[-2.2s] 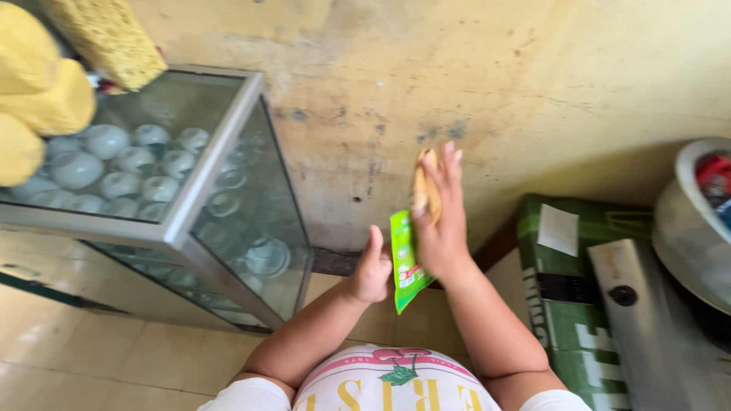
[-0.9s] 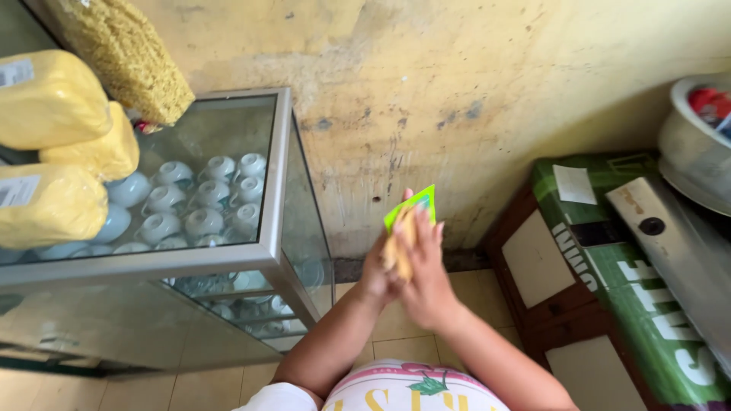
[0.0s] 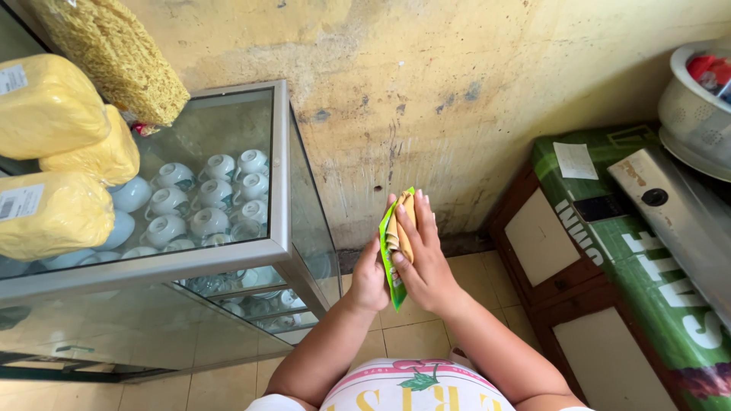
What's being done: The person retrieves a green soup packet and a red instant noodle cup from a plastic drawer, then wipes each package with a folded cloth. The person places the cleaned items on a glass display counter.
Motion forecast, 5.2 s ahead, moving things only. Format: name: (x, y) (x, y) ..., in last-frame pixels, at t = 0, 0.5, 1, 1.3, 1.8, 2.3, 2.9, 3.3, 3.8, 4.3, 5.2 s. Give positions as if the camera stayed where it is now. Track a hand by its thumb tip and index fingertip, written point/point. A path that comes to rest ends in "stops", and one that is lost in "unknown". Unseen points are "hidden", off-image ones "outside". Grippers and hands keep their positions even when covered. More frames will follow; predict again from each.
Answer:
green Sajiku soup packet: (391, 251) (415, 275) (420, 266) (421, 262) (427, 213) (413, 268) (441, 205) (426, 243) (412, 207) (443, 205) (587, 216)
folded orange cloth: (401, 231) (434, 216) (447, 207) (453, 203) (397, 246) (422, 217) (401, 239) (406, 231) (404, 234) (419, 239) (654, 206)
left hand: (380, 236)/(393, 199) (405, 245)/(434, 236) (392, 234)/(429, 230) (389, 225)/(435, 225) (385, 210)/(420, 196) (380, 226)/(421, 222) (404, 275)/(404, 209) (410, 259)/(416, 177) (381, 206)/(411, 186) (424, 269)/(426, 194) (542, 211)/(595, 202)
right hand: (390, 253)/(398, 205) (423, 246)/(432, 189) (443, 246)/(459, 179) (455, 233)/(464, 171) (393, 299)/(401, 222) (420, 253)/(427, 184) (388, 296)/(385, 220) (415, 253)/(411, 188) (393, 264)/(399, 210) (404, 271)/(417, 210) (644, 223)/(684, 176)

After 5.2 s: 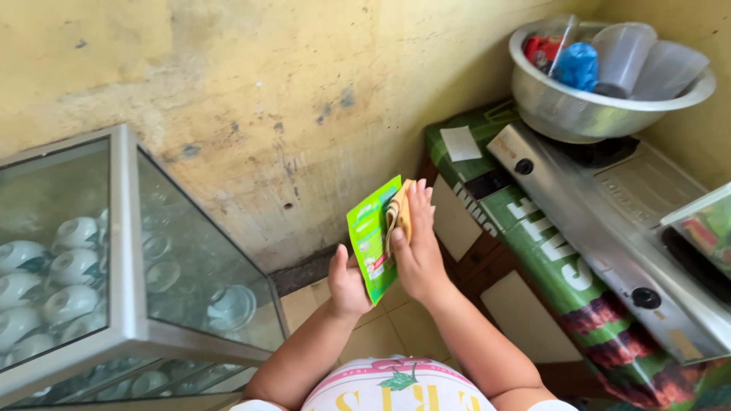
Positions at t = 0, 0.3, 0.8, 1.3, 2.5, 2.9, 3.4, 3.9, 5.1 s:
green Sajiku soup packet: (375, 236) (400, 214) (448, 167) (451, 188) (445, 164) (465, 167) (455, 166) (469, 198) (480, 236)
folded orange cloth: (400, 217) (428, 188) (450, 196) (478, 181) (453, 217) (457, 214) (445, 209) (474, 214) (502, 185)
left hand: (333, 243)/(380, 222) (364, 219)/(408, 209) (405, 183)/(456, 164) (405, 193)/(464, 174) (398, 171)/(448, 154) (411, 177)/(479, 153) (403, 184)/(478, 166) (432, 206)/(481, 174) (459, 213)/(470, 207)
right hand: (396, 233)/(412, 187) (415, 216)/(437, 167) (446, 257)/(447, 183) (489, 229)/(479, 160) (449, 275)/(441, 202) (453, 262)/(445, 197) (442, 250)/(431, 202) (467, 248)/(462, 203) (504, 192)/(504, 190)

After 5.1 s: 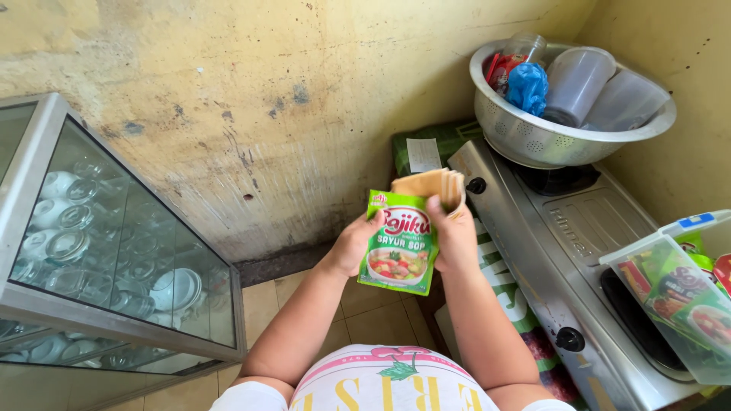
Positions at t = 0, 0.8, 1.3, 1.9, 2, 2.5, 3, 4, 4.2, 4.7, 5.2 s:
green Sajiku soup packet: (399, 242) (372, 237) (392, 251) (371, 236) (374, 233) (372, 230) (358, 231) (372, 224) (347, 260) (296, 205) (285, 224)
folded orange cloth: (432, 188) (397, 200) (438, 211) (412, 201) (415, 192) (385, 234) (377, 228) (328, 265) (367, 215) (266, 246) (294, 208)
left hand: (381, 213)/(397, 204) (364, 205)/(387, 223) (378, 218)/(424, 217) (356, 207)/(402, 196) (357, 210)/(403, 195) (357, 209)/(389, 225) (341, 202)/(390, 214) (343, 220)/(374, 198) (344, 210)/(384, 199) (269, 225)/(299, 195) (236, 231)/(297, 201)
right hand: (431, 198)/(433, 193) (381, 227)/(400, 181) (413, 243)/(459, 191) (392, 233)/(404, 195) (395, 226)/(420, 167) (362, 262)/(387, 210) (355, 260)/(402, 199) (314, 311)/(316, 252) (358, 254)/(384, 192) (269, 282)/(259, 231) (292, 240)/(293, 183)

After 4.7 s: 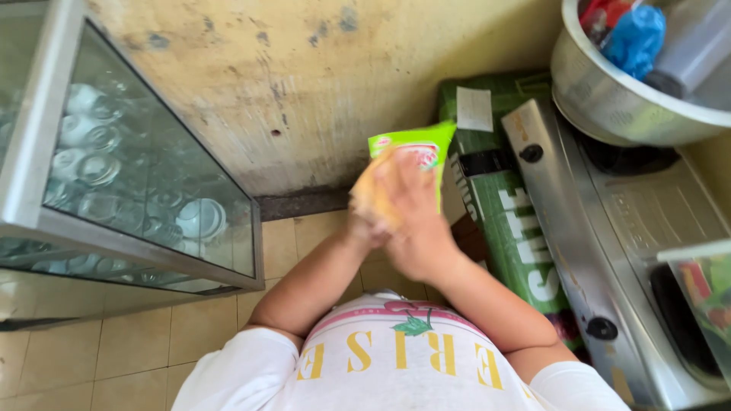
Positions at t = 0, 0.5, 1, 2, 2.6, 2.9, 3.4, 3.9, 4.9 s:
green Sajiku soup packet: (413, 162) (400, 177) (434, 144) (459, 145) (433, 221) (436, 218) (431, 196) (426, 171) (187, 172)
folded orange cloth: (382, 192) (424, 159) (437, 178) (438, 163) (456, 145) (457, 150) (463, 146) (449, 129) (240, 182)
left hand: (385, 175)/(417, 154) (353, 172)/(415, 158) (369, 160)/(426, 146) (387, 172)/(459, 136) (376, 177)/(455, 164) (385, 185)/(455, 172) (388, 177)/(469, 159) (369, 178)/(428, 141) (166, 212)/(211, 165)
right hand: (375, 227)/(379, 176) (414, 190)/(429, 135) (420, 207)/(443, 152) (385, 256)/(419, 166) (439, 194)/(446, 122) (444, 183)/(434, 140) (447, 189)/(442, 139) (448, 154)/(456, 100) (237, 243)/(234, 166)

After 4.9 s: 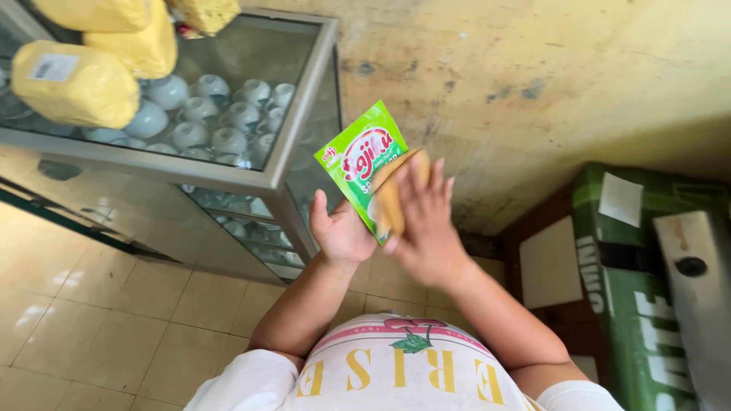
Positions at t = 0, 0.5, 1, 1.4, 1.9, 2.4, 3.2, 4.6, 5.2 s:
green Sajiku soup packet: (371, 171) (261, 199) (214, 192) (211, 201) (211, 201) (218, 197) stops
folded orange cloth: (400, 191) (304, 219) (318, 149) (279, 150) (262, 168) (272, 162) (368, 189) outside hidden
left hand: (319, 196)/(365, 164) (227, 235)/(274, 201) (234, 194)/(193, 181) (216, 207)/(171, 182) (265, 217)/(234, 208) (263, 230)/(262, 268) (290, 273)/(282, 312) outside outside
right hand: (379, 247)/(398, 174) (295, 265)/(294, 206) (314, 166)/(312, 128) (280, 162)/(266, 130) (261, 177)/(243, 144) (276, 170)/(258, 136) (375, 201)/(373, 172) unknown

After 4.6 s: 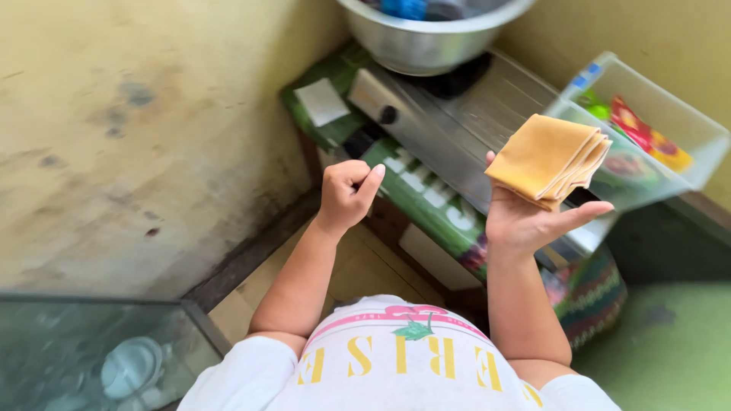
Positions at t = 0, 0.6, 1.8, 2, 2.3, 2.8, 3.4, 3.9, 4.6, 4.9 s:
folded orange cloth: (548, 161) outside outside outside outside (616, 163) (380, 141) (114, 227) outside outside
red and yellow food pouch: (648, 135) (648, 135) (661, 166) (701, 154) outside (589, 140) (328, 147) (54, 301) outside outside
left hand: (377, 170)/(354, 194) (545, 165)/(512, 177) (626, 139)/(612, 143) (667, 132)/(648, 134) outside (603, 62)/(598, 78) (292, 139)/(301, 113) (12, 310)/(23, 268) outside outside
right hand: (606, 208)/(573, 140) outside (718, 203)/outside outside outside (602, 162)/(591, 146) (353, 164)/(353, 135) (121, 238)/(125, 199) outside outside

